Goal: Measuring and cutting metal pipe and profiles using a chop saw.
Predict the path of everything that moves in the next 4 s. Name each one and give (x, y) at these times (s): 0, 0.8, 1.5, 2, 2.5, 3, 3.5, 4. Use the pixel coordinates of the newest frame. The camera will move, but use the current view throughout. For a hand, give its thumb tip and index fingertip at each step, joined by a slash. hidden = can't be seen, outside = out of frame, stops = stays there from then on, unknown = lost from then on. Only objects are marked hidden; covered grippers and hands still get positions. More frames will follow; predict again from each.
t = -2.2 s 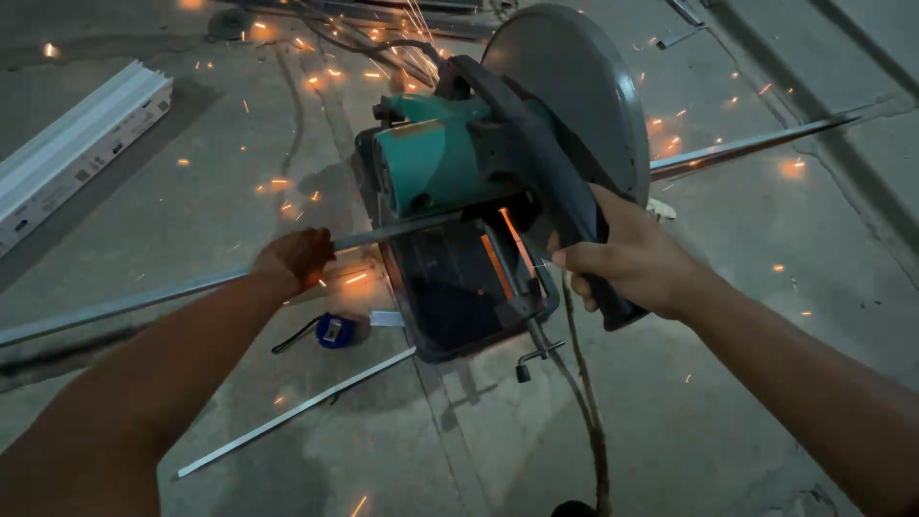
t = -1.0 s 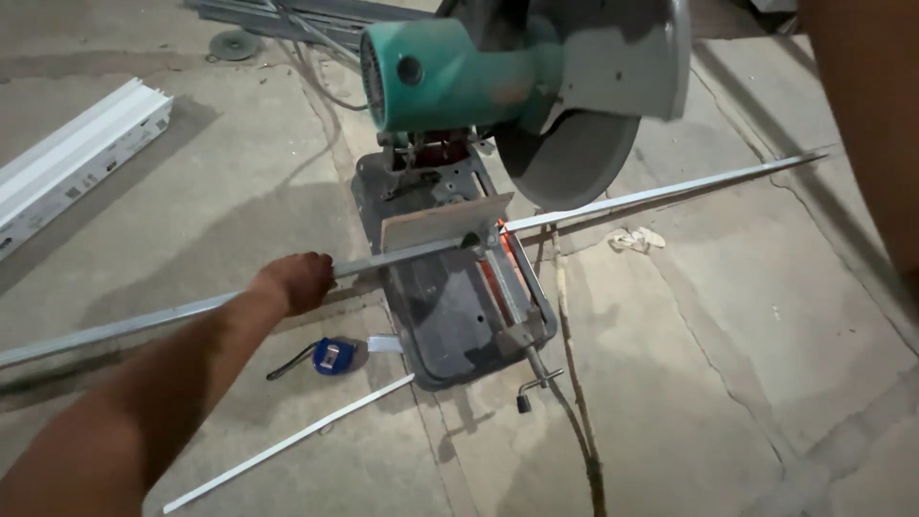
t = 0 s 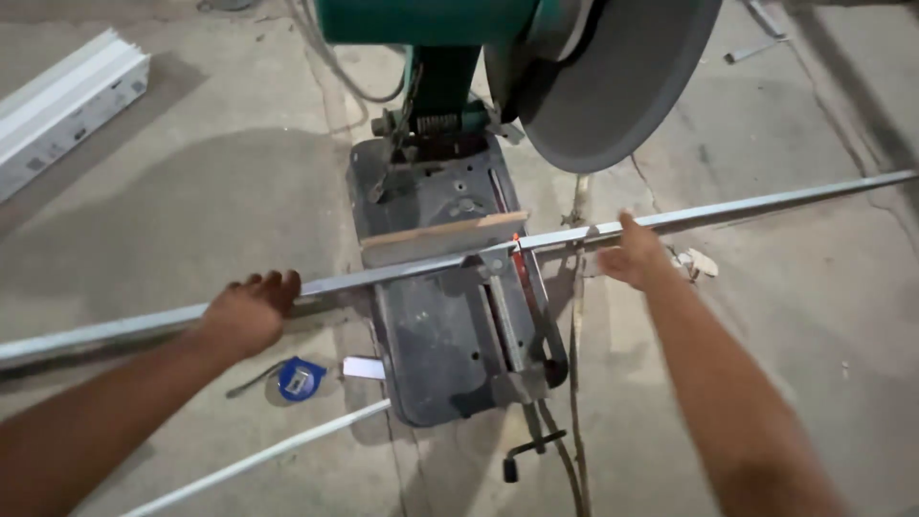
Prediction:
long square metal pipe: (251, 302) (235, 329) (213, 337) (217, 334) (268, 312) (274, 306) (350, 298) (380, 285)
saw vise screw with crank handle: (534, 445) (534, 445) (556, 434) (546, 457) (544, 446) stops
left hand: (277, 313)/(288, 291) (239, 332)/(225, 320) (228, 330)/(214, 323) (219, 331)/(202, 318) (326, 297)/(326, 288) (121, 348)/(96, 342) (346, 311)/(304, 276) (265, 331)/(237, 310)
right hand: (626, 219)/(617, 233) (621, 433)/(613, 418) (540, 445)/(537, 436) (540, 488)/(534, 459) outside/(488, 473) outside/(494, 470) (488, 516)/(499, 465) outside/(500, 474)

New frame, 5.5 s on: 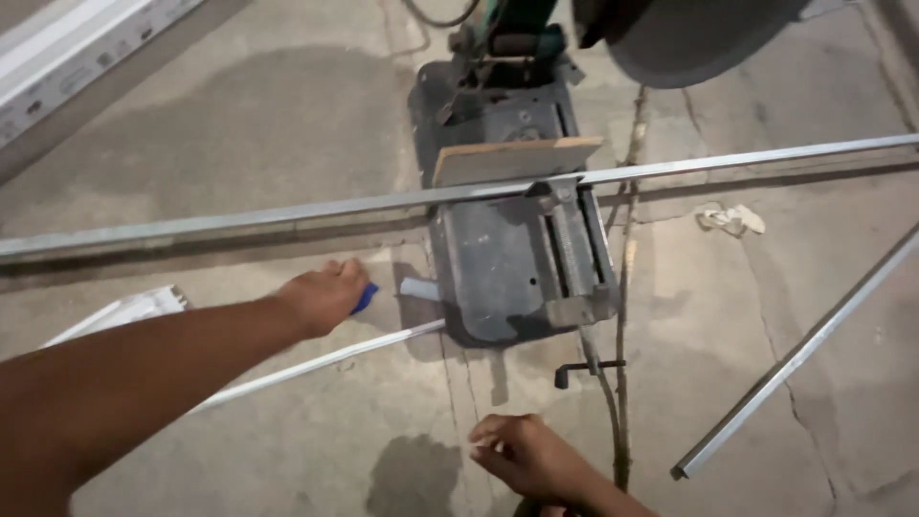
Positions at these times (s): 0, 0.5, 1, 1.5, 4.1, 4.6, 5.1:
long square metal pipe: (452, 194) (452, 194) (452, 194) (452, 194) (520, 197) (525, 198) (526, 189)
blue tape measure: (359, 296) (474, 462) (469, 376) (338, 225) (482, 197) (493, 193) (303, 201)
left hand: (348, 312)/(359, 282) (509, 460)/(470, 454) (477, 389)/(455, 378) (352, 229)/(324, 238) unknown
right hand: (479, 450)/(481, 435) (490, 435)/(489, 432) (562, 387)/(551, 392) outside/(900, 215) (792, 155)/(787, 159) (799, 145)/(794, 149) (771, 151)/(762, 156)

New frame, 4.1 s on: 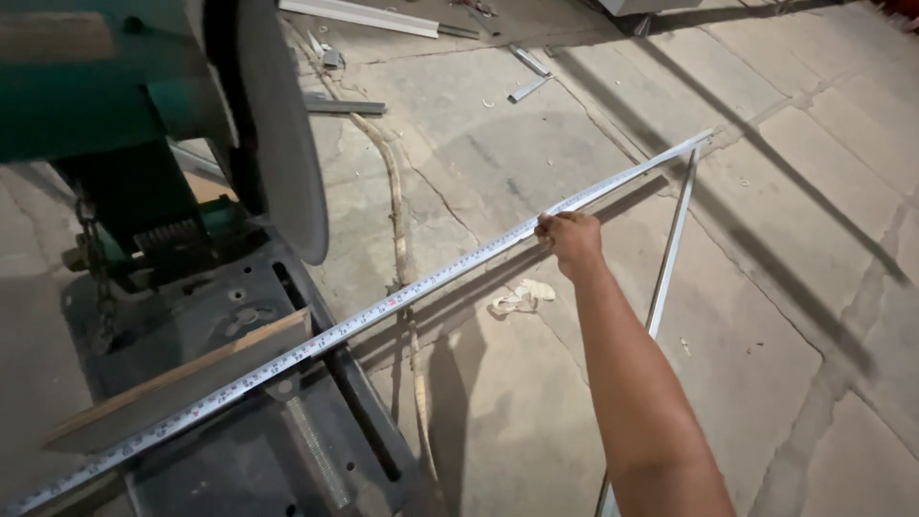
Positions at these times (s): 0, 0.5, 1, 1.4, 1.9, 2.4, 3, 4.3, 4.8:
long square metal pipe: (302, 359) (304, 361) (304, 348) (276, 353) (247, 378) (275, 370) stops
blue tape measure: (244, 385) (257, 375) outside outside outside outside outside (41, 502) (51, 501)
right hand: (544, 218)/(542, 221) (544, 208)/(543, 211) (526, 219)/(523, 225) (432, 289)/(446, 282) (390, 293)/(382, 301) (457, 259)/(449, 267) (376, 309)/(365, 314) (388, 307)/(374, 315) (394, 303)/(381, 312)

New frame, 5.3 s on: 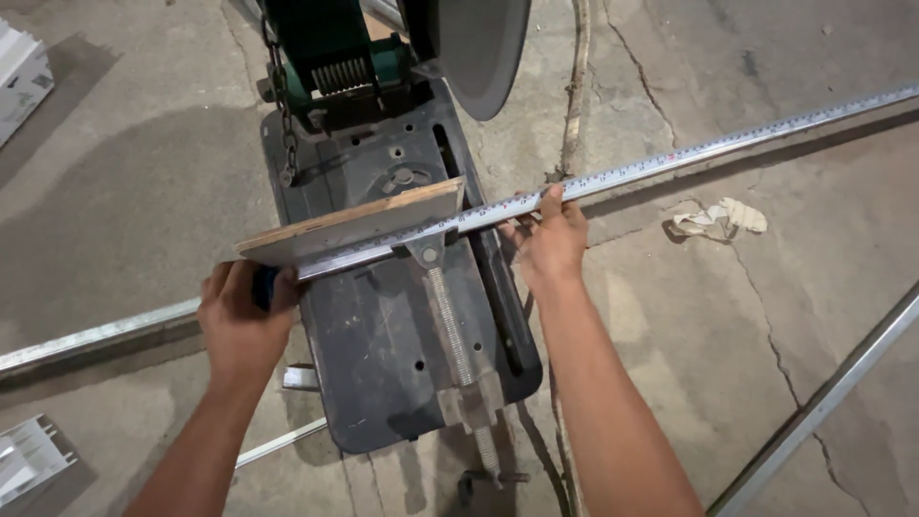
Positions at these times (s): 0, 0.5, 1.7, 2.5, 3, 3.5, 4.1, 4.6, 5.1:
long square metal pipe: (438, 234) (436, 235) (431, 224) (421, 218) (429, 221) (428, 223) (421, 229) (426, 230) (433, 237)
blue tape measure: (264, 286) (271, 293) (311, 342) (282, 406) stops
saw vise screw with crank handle: (491, 477) (491, 477) (491, 477) (491, 477) (491, 477) (491, 477) (491, 477) (491, 477) (515, 449)
left hand: (287, 276)/(270, 267) (288, 285)/(274, 273) (370, 333)/(327, 327) (317, 261)/(293, 252) (321, 270)/(303, 266) (321, 269)/(298, 273) (327, 273)/(305, 270) (464, 391)/(457, 392) (539, 458)/(532, 466)
right hand: (556, 186)/(540, 193) (564, 183)/(547, 189) (601, 256)/(587, 252) (509, 180)/(506, 185) (508, 188)/(508, 192) (511, 187)/(510, 192) (510, 190)/(517, 189) (506, 192)/(536, 172) (486, 215)/(540, 171)

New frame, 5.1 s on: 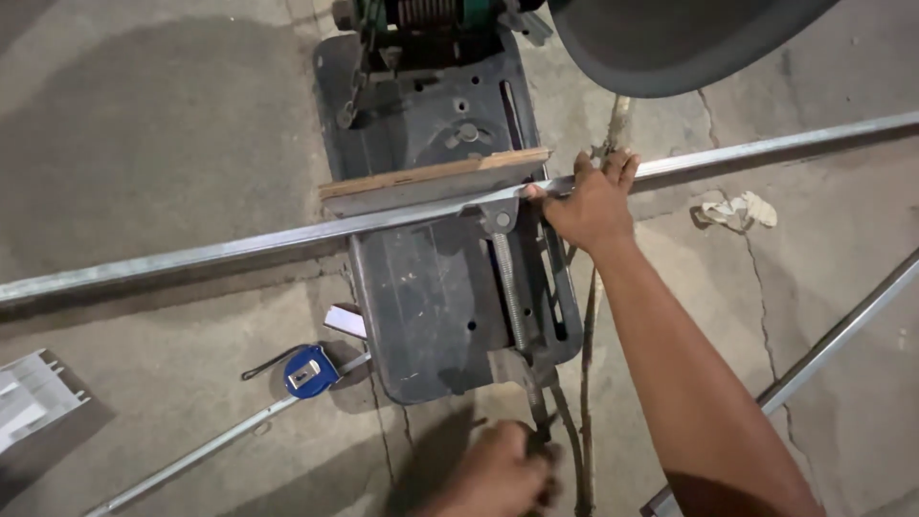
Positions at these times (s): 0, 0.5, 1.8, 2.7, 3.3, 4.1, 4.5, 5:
long square metal pipe: (459, 205) (447, 211) (424, 212) (435, 212) (443, 210) (441, 207) (444, 192) (429, 206)
saw vise screw with crank handle: (543, 448) (557, 434) (546, 434) (531, 438) (531, 438) (538, 438) (532, 425) (516, 436)
left hand: (559, 456)/(542, 459) (579, 444)/(563, 430) (570, 450)/(543, 445) (368, 220)/(334, 204) (514, 378)/(494, 372) (560, 438)/(534, 452) (548, 439)/(553, 440) (405, 363)/(378, 346)
right hand: (528, 195)/(589, 158) (532, 191)/(589, 159) (530, 189)/(587, 168) (534, 193)/(617, 158) (530, 192)/(614, 153) (526, 187)/(617, 151) (525, 181)/(618, 145) (572, 295)/(604, 266)

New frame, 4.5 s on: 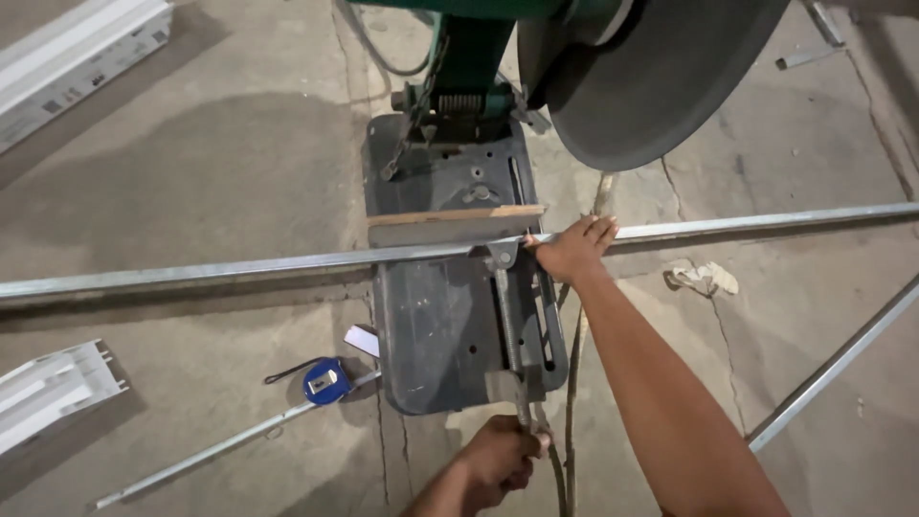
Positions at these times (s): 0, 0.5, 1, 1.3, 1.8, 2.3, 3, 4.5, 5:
green chop saw: (481, 93) (481, 93) outside (494, 51) (502, 89) (474, 143) (444, 191) (436, 203) (437, 197)
long square metal pipe: (459, 247) (461, 250) (418, 272) (403, 274) (402, 267) (397, 260) (391, 269) stops
saw vise screw with crank handle: (531, 435) (510, 453) stops
left hand: (545, 441)/(549, 442) (437, 367)/(415, 357) (254, 320)/(265, 275) (254, 315)/(258, 278) (252, 304)/(258, 275) (234, 311)/(239, 274) (216, 334)/(215, 279) (210, 328)/(215, 270) (206, 327)/(214, 271)
right hand: (524, 240)/(593, 216) (562, 314)/(585, 296) outside outside outside (583, 153)/(580, 180) (473, 342)/(516, 229) (464, 451)/(527, 303) (467, 436)/(530, 297)

